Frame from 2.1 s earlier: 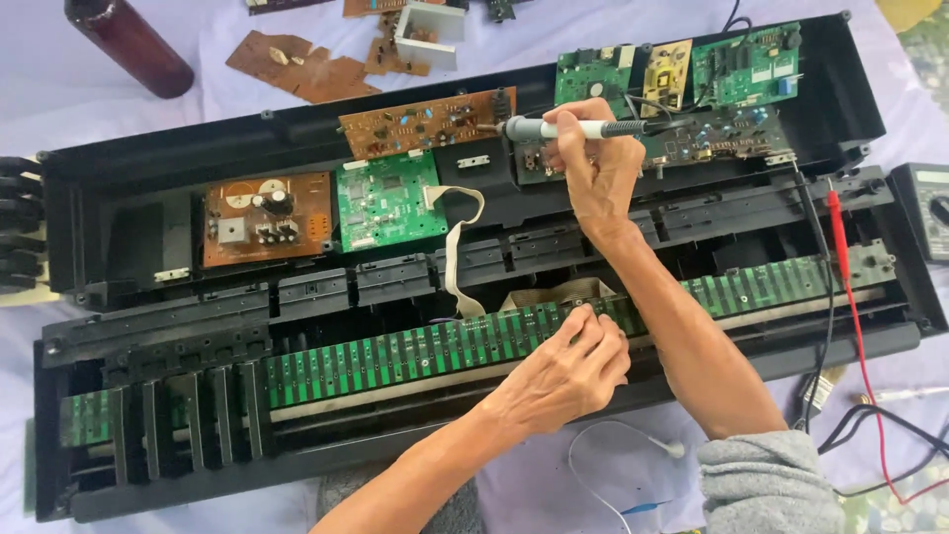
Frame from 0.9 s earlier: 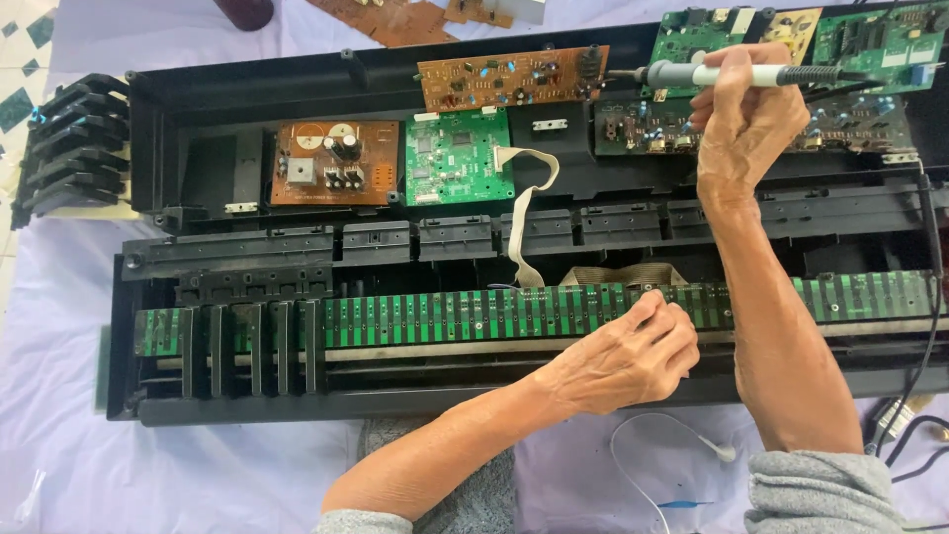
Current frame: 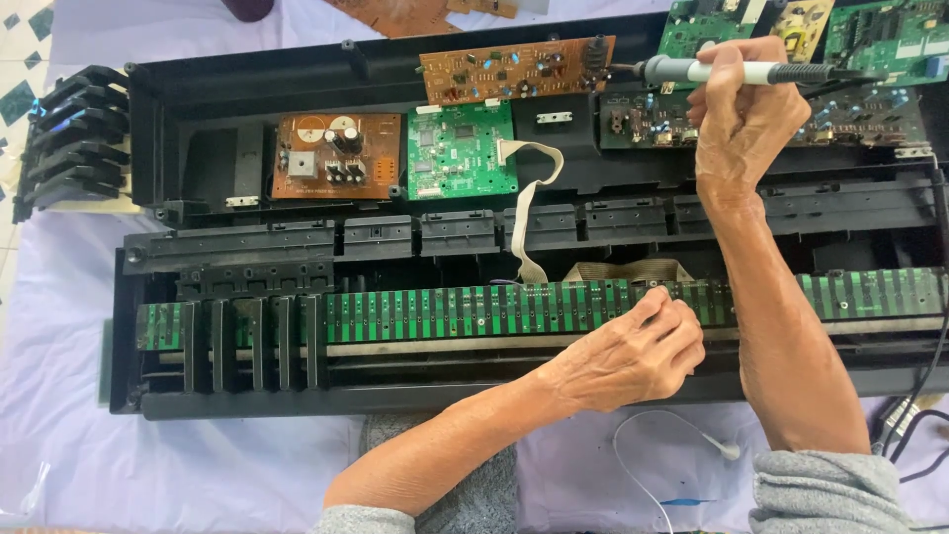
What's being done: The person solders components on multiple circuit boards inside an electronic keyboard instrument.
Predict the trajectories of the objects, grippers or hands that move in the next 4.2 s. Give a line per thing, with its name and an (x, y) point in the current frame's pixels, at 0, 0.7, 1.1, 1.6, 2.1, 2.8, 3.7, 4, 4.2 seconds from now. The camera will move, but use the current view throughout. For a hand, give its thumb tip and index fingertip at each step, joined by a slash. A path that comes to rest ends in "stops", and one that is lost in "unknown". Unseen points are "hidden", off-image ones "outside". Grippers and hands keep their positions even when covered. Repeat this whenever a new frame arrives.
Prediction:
white and gray soldering iron: (709, 71) (713, 71) (709, 70) (714, 69) (707, 75) (698, 78) (672, 87) (661, 93) (656, 101)
right hand: (727, 51)/(711, 58) (735, 50)/(717, 60) (729, 49)/(714, 59) (743, 48)/(719, 61) (729, 52)/(710, 65) (716, 57)/(703, 67) (674, 78)/(662, 79) (665, 85)/(655, 80) (654, 92)/(647, 89)

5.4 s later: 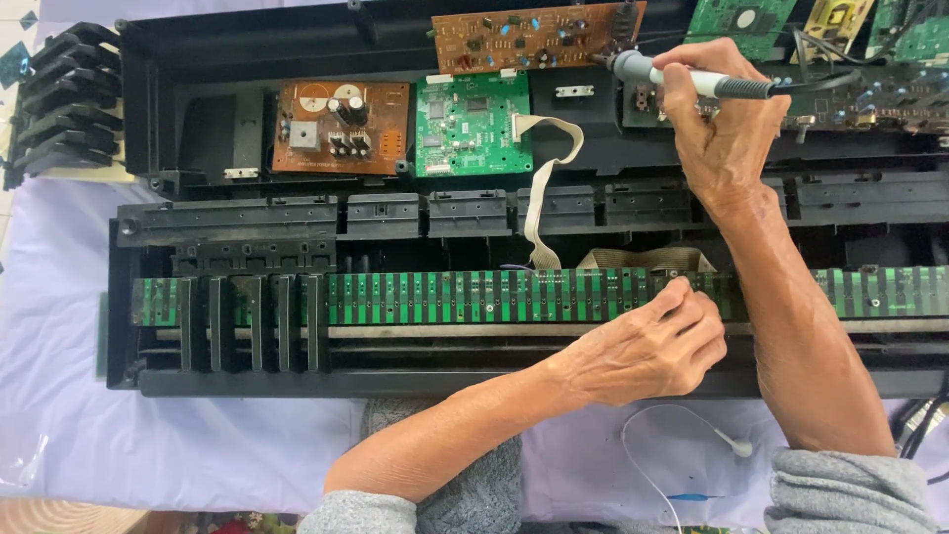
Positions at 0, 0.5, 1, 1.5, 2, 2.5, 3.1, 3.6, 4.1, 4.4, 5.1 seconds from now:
white and gray soldering iron: (673, 77) (669, 79) (678, 74) (682, 69) (722, 41) (717, 37) (784, 17) outside (926, 14) (908, 25) (867, 17)
right hand: (672, 71)/(664, 67) (666, 74)/(657, 68) (680, 67)/(670, 65) (688, 56)/(676, 60) (766, 21)/(731, 27) (753, 21)/(723, 25) (844, 4)/(801, 4) outside outside/(932, 10) outside/(909, 23) outside/(884, 10)

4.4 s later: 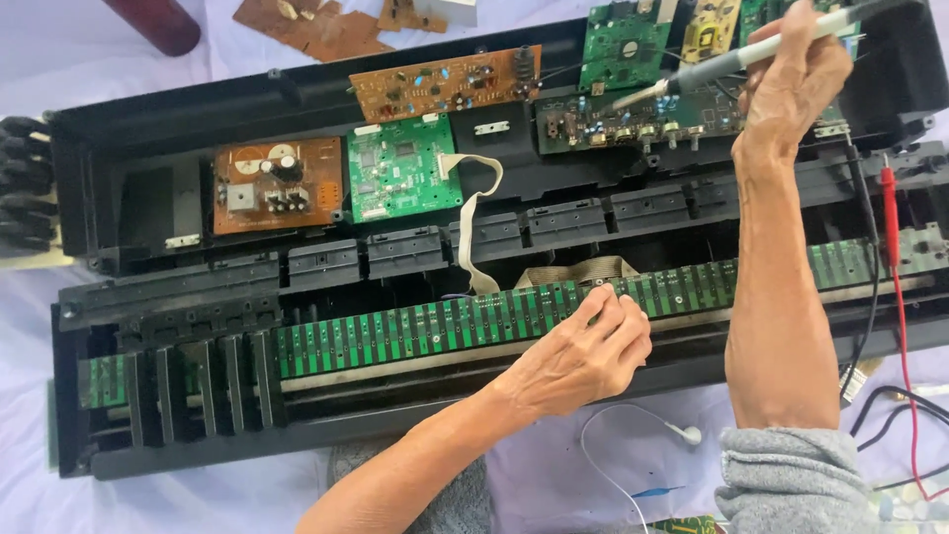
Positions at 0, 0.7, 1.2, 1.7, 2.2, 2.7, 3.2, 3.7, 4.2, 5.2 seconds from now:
white and gray soldering iron: (755, 52) (720, 49) (566, 72) (554, 84) (501, 129) (509, 128) (505, 131) (500, 137) (500, 136) (519, 113)
right hand: (807, 8)/(756, 50) (762, 30)/(733, 42) (586, 55)/(568, 63) (572, 70)/(558, 71) (518, 111)/(501, 117) (527, 107)/(511, 115) (526, 108)/(508, 119) (519, 118)/(502, 127) (518, 117)/(503, 126) (542, 94)/(526, 104)

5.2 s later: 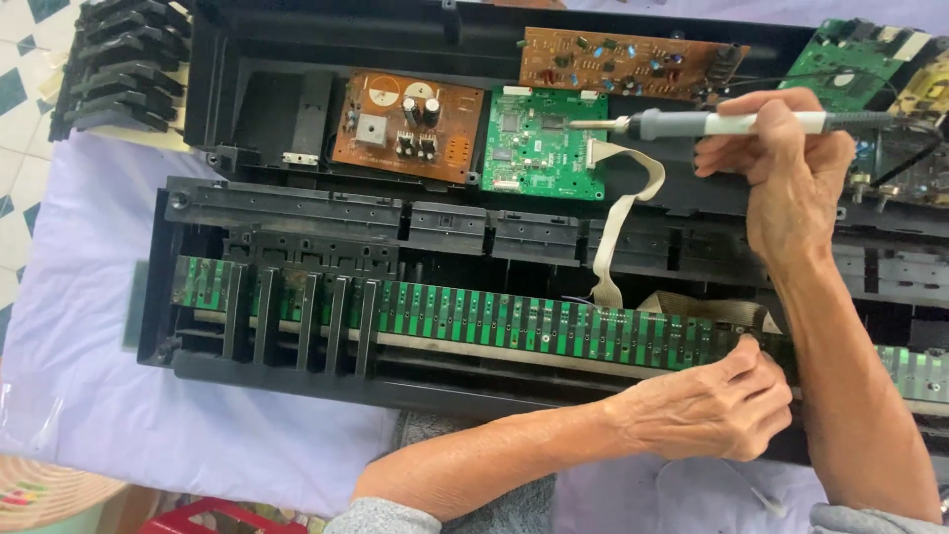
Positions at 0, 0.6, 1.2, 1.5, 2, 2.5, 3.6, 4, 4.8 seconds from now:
white and gray soldering iron: (724, 125) (744, 116) (729, 121) (726, 125) (722, 122) (691, 124) (685, 132) (711, 124) (712, 127)
right hand: (767, 109)/(736, 115) (781, 104)/(755, 106) (765, 111)/(736, 111) (763, 110)/(733, 114) (756, 108)/(727, 110) (715, 124)/(694, 106) (718, 126)/(689, 118) (746, 118)/(718, 109) (745, 125)/(721, 113)

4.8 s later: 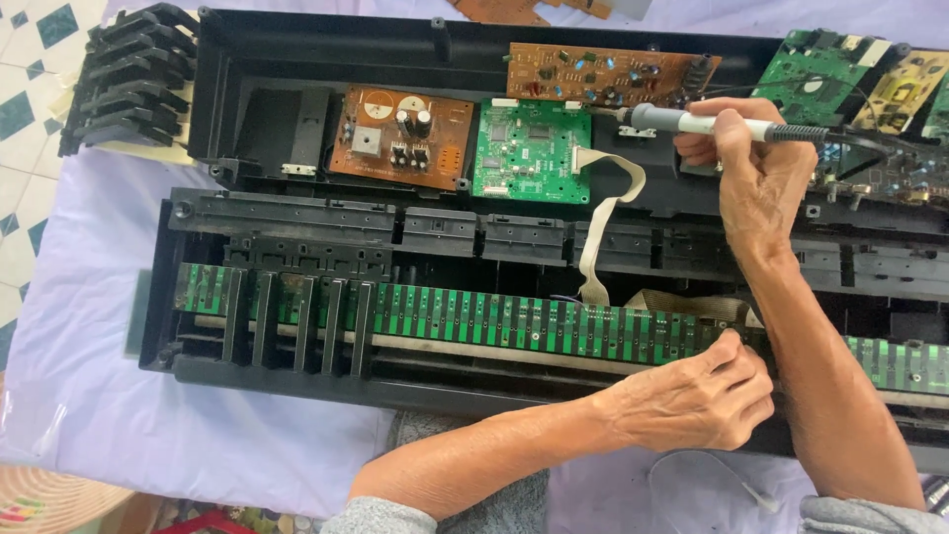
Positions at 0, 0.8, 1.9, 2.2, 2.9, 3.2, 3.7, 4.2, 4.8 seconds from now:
right hand: (724, 122)/(702, 111) (729, 123)/(703, 109) (741, 114)/(715, 111) (746, 112)/(719, 110) (750, 111)/(722, 116) (749, 108)/(720, 112) (728, 105)/(708, 104) (725, 101)/(704, 102) (725, 97)/(712, 104)

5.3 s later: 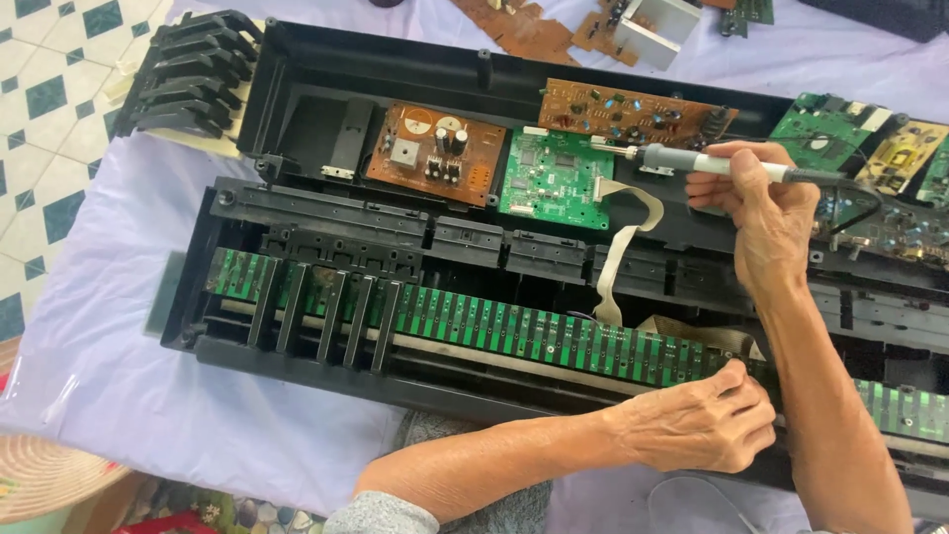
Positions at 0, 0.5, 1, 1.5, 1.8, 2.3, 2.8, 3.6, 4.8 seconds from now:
white and gray soldering iron: (707, 163) (670, 169) (672, 168) (675, 168) (672, 166) (668, 172) (664, 176) (665, 178) (671, 186)
right hand: (739, 157)/(717, 152) (705, 173)/(678, 155) (704, 171)/(679, 154) (709, 170)/(687, 151) (706, 171)/(686, 154) (704, 175)/(679, 161) (699, 178)/(677, 164) (703, 179)/(678, 168) (709, 181)/(683, 178)

